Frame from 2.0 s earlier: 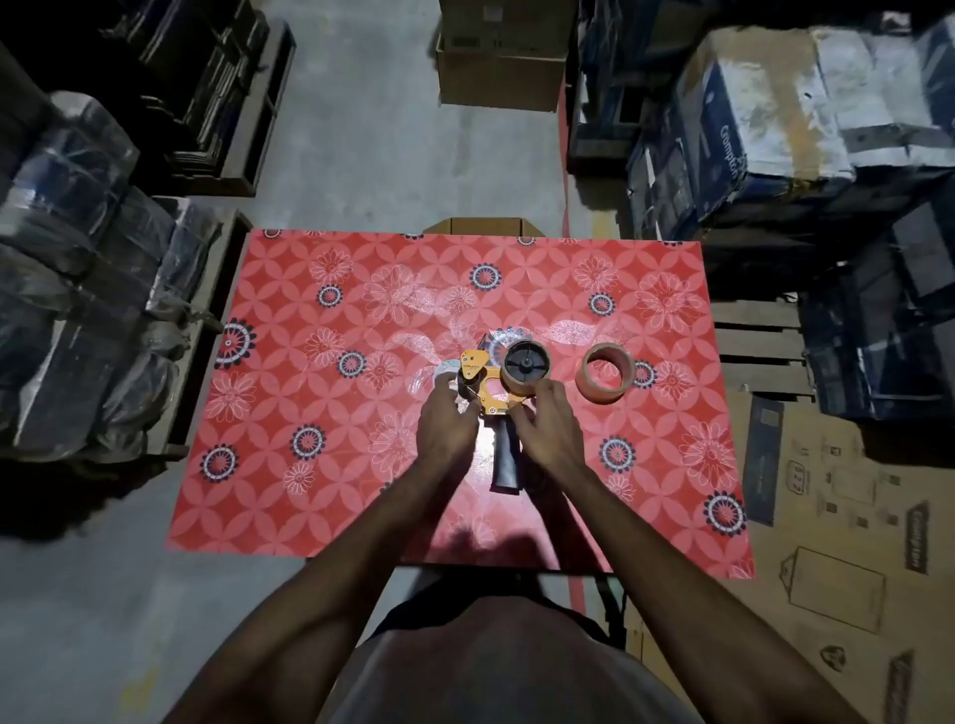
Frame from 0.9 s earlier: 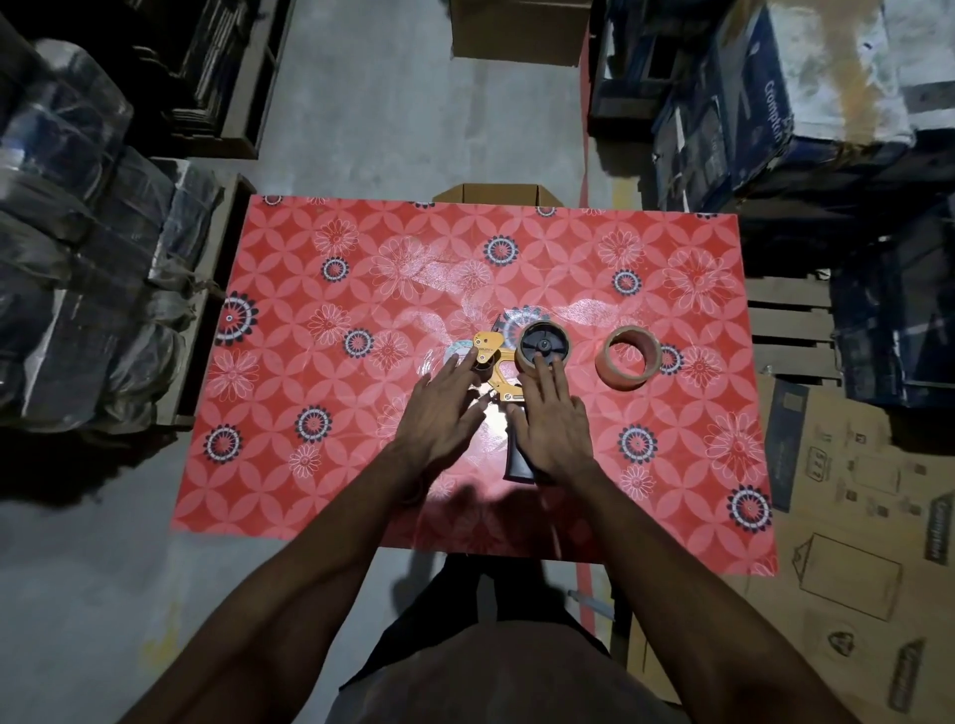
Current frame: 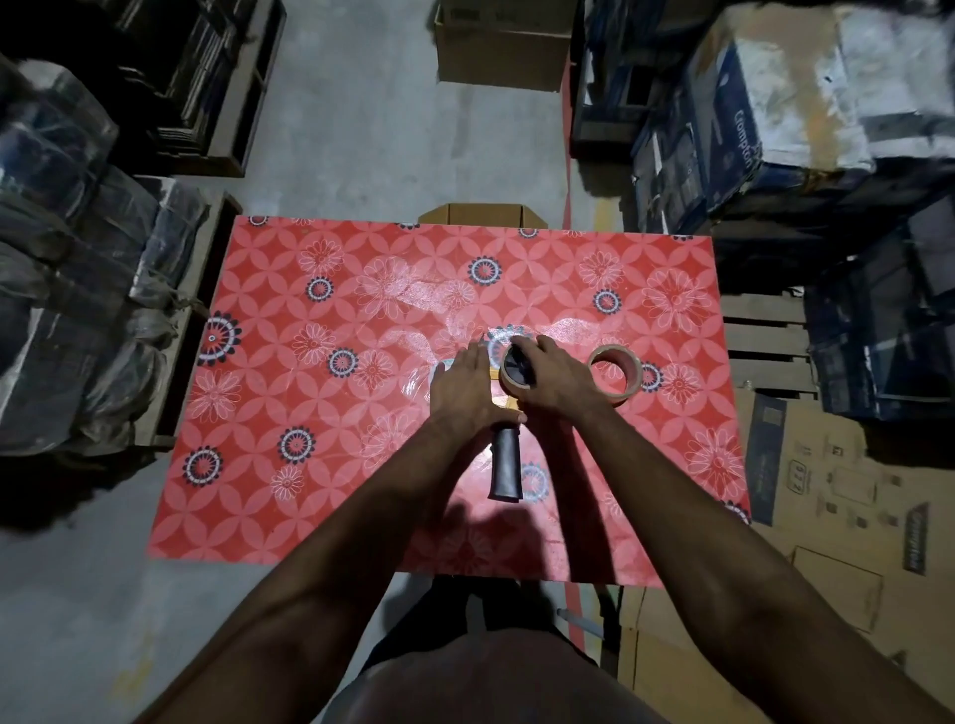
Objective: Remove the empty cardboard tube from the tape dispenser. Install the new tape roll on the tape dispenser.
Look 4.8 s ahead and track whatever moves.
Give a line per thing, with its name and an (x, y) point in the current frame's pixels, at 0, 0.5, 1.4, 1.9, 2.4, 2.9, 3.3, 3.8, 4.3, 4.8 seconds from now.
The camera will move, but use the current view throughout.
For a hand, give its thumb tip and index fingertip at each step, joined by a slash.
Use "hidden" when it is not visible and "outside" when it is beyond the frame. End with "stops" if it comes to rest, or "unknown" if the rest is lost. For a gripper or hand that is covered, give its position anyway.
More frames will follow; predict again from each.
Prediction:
empty cardboard tube: (522, 370) (517, 366) (553, 308) (681, 379) (679, 436) (689, 437) stops
roll of clear packing tape: (612, 375) (612, 375) (612, 375) (612, 375) (612, 375) (608, 376) (611, 366) (521, 408) (485, 410) (487, 421)
left hand: (526, 416)/(479, 338) (525, 419)/(473, 336) (529, 417)/(477, 337) (618, 419)/(610, 377) (639, 451)/(631, 421) (580, 422)/(566, 395) (553, 417)/(532, 378) (535, 459)/(544, 386) (522, 428)/(485, 403) (502, 434)/(480, 395)
right hand: (507, 385)/(515, 340) (510, 381)/(505, 354) (541, 333)/(549, 279) (666, 395)/(694, 349) (658, 450)/(684, 404) (586, 412)/(605, 335) (588, 379)/(632, 333) (510, 430)/(528, 394) (481, 448)/(492, 397) (484, 471)/(496, 423)

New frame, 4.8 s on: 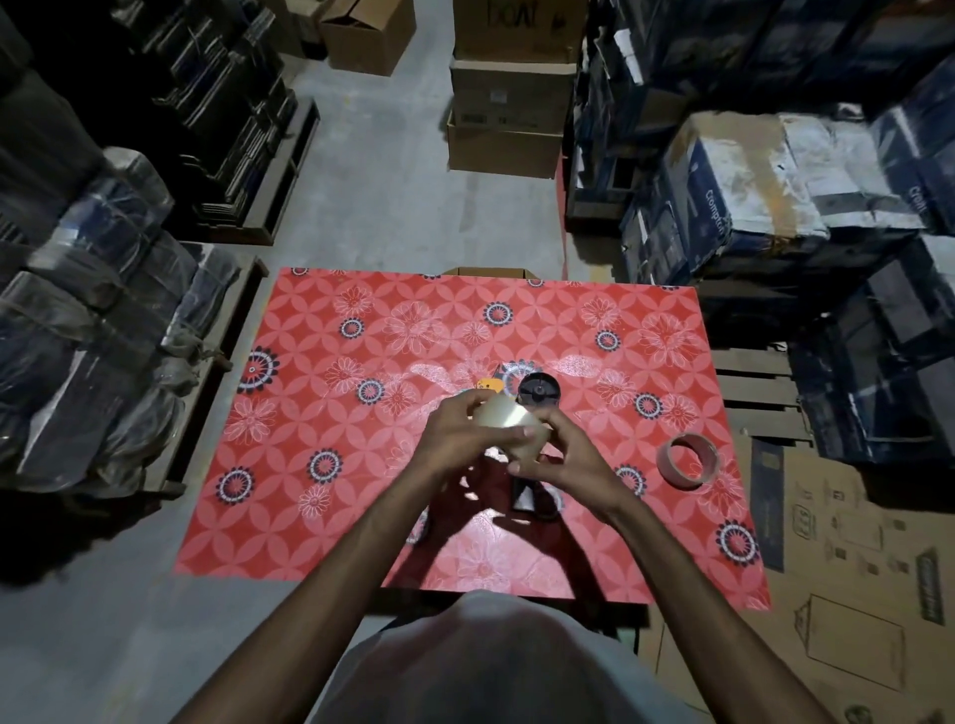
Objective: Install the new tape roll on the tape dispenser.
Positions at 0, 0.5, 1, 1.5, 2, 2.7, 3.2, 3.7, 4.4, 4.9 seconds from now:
roll of clear packing tape: (510, 424) (517, 432) (519, 437) (522, 458) (534, 454) (560, 431) (559, 409) (545, 396) (566, 401) (546, 384)
left hand: (525, 431)/(503, 402) (496, 421)/(491, 399) (490, 418)/(490, 418) (501, 430)/(503, 427) (511, 432)/(510, 433) (492, 395)/(492, 397) (495, 392)/(496, 391) (496, 379)/(500, 379) (481, 390)/(482, 393) (465, 417)/(463, 415)
right hand: (509, 464)/(518, 425) (510, 465)/(523, 433) (502, 458)/(526, 439) (506, 458)/(513, 419) (519, 458)/(528, 413) (561, 469)/(549, 396) (562, 447)/(553, 375) (560, 421)/(541, 372) (569, 430)/(562, 366) (560, 402)/(535, 349)

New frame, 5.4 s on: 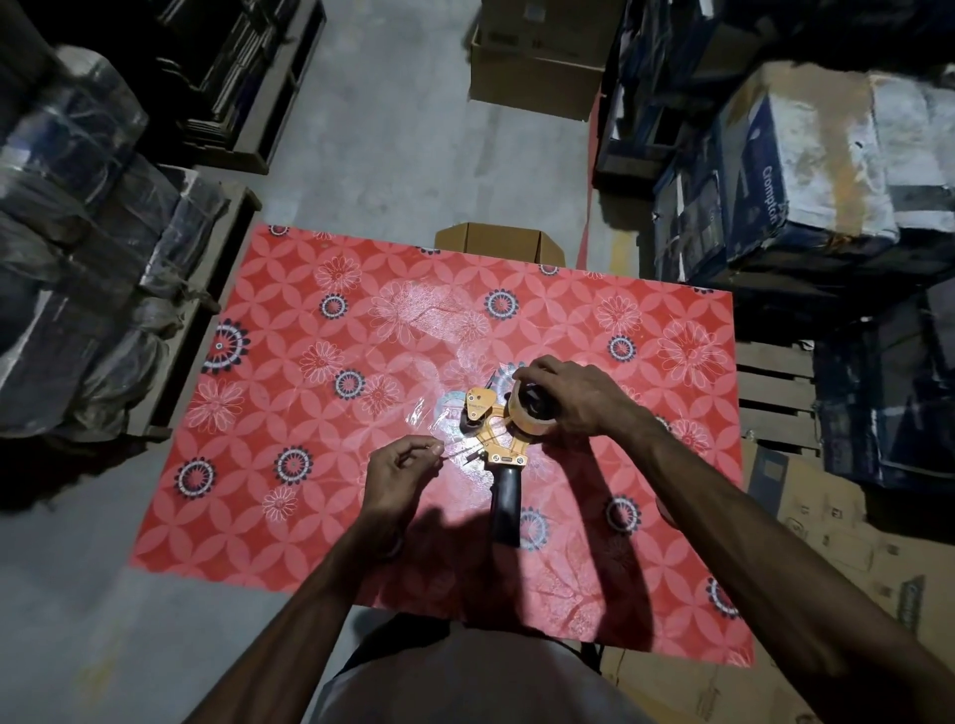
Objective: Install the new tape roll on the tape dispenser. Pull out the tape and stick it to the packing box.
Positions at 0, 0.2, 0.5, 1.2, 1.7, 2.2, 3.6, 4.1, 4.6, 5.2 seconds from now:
yellow tape dispenser with black handle: (504, 449) (504, 449) (504, 449) (504, 449) (504, 449) (504, 449) (495, 448) (492, 479) (505, 493) (512, 491)
roll of clear packing tape: (534, 406) (532, 406) (529, 404) (527, 405) (522, 410) (524, 414) (516, 407) (499, 449) (504, 478) (511, 478)
left hand: (444, 449)/(443, 447) (441, 449)/(441, 448) (440, 455)/(441, 454) (439, 454)/(442, 455) (440, 458)/(446, 461) (438, 456)/(444, 460) (438, 426)/(442, 435) (452, 430)/(450, 440) (455, 445)/(457, 455) (468, 446)/(465, 460)
right hand: (545, 429)/(518, 372) (543, 439)/(518, 373) (527, 447)/(516, 377) (532, 449)/(517, 376) (534, 450)/(513, 382) (528, 454)/(513, 380) (516, 495)/(528, 440) (523, 525)/(524, 470) (531, 543)/(539, 486) (534, 540)/(543, 485)

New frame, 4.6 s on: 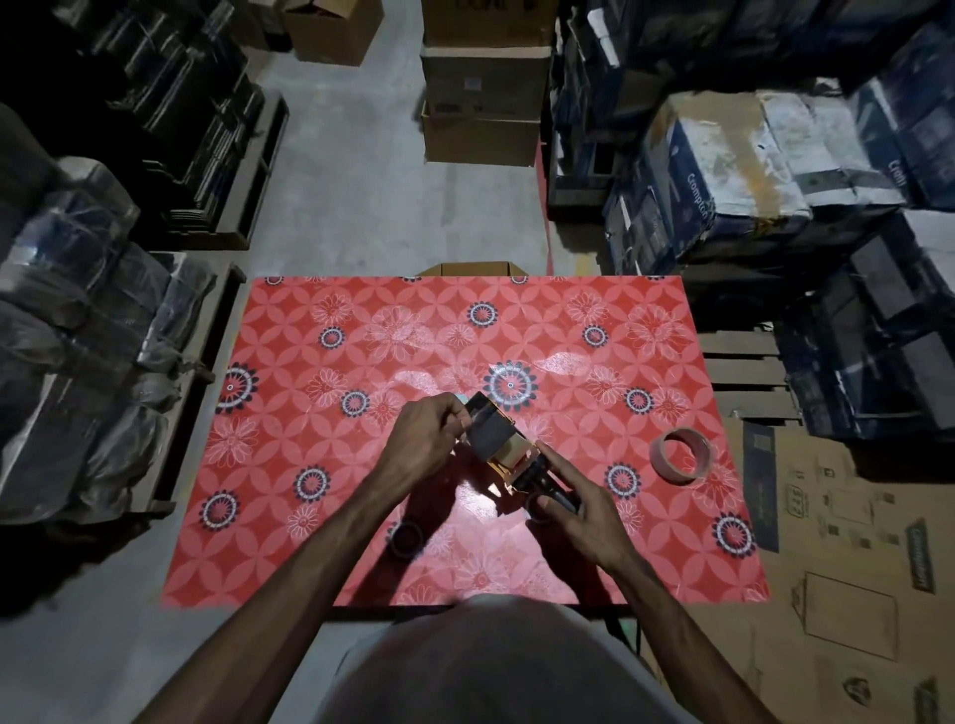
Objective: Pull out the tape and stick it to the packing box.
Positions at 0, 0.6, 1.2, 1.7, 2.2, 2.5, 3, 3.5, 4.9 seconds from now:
yellow tape dispenser with black handle: (513, 457) (519, 453) (509, 467) (520, 488) (518, 503) (521, 501) (521, 499) (520, 502) (531, 453)
roll of clear packing tape: (510, 445) (516, 443) (509, 457) (522, 482) hidden hidden hidden hidden (545, 405)
left hand: (462, 420)/(466, 427) (474, 414)/(474, 424) (457, 410)/(459, 415) (440, 418)/(444, 421) (443, 442)/(447, 446) (451, 442)/(454, 442) (451, 445)/(449, 450) (452, 445)/(453, 449) (420, 446)/(416, 428)
right hand: (545, 501)/(542, 443) (547, 497)/(545, 441) (546, 513)/(544, 457) (559, 537)/(556, 481) (557, 521)/(549, 495) (560, 518)/(554, 503) (548, 512)/(561, 537) (546, 517)/(581, 571) (557, 489)/(576, 479)

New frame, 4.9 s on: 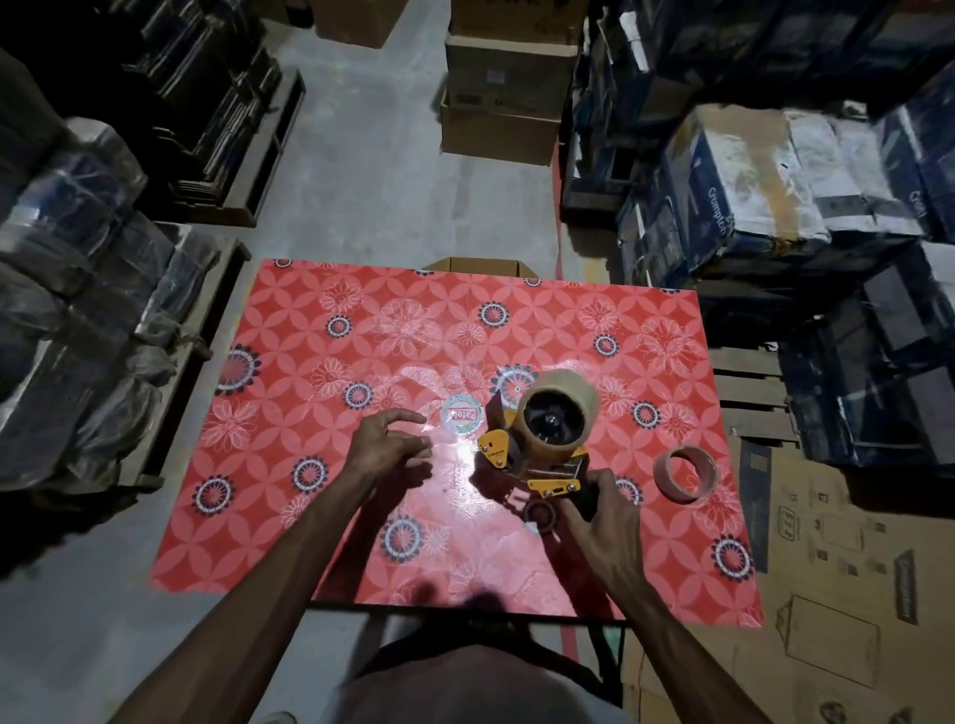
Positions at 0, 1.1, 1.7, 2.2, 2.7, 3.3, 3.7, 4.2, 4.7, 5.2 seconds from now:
yellow tape dispenser with black handle: (537, 463) (488, 431) (481, 425) (488, 427) (519, 452) (496, 440) (484, 424) (473, 418) (547, 445) (547, 435)
roll of clear packing tape: (555, 415) (496, 398) (464, 400) (476, 404) (497, 430) (475, 421) (478, 403) (471, 396) (549, 403) (576, 404)
left hand: (424, 446)/(420, 427) (421, 396)/(414, 387) (454, 452)/(445, 393) (454, 453)/(443, 390) (457, 452)/(444, 391) (462, 500)/(467, 411) (464, 499)/(466, 418) (464, 497)/(467, 411) (462, 500)/(467, 408) (495, 529)/(497, 462)
right hand: (561, 501)/(582, 492) (513, 464)/(508, 433) (516, 456)/(491, 426) (518, 458)/(501, 435) (566, 470)/(528, 451) (532, 453)/(511, 436) (486, 450)/(493, 430) (492, 432)/(492, 421) (562, 458)/(564, 437) (532, 467)/(552, 447)

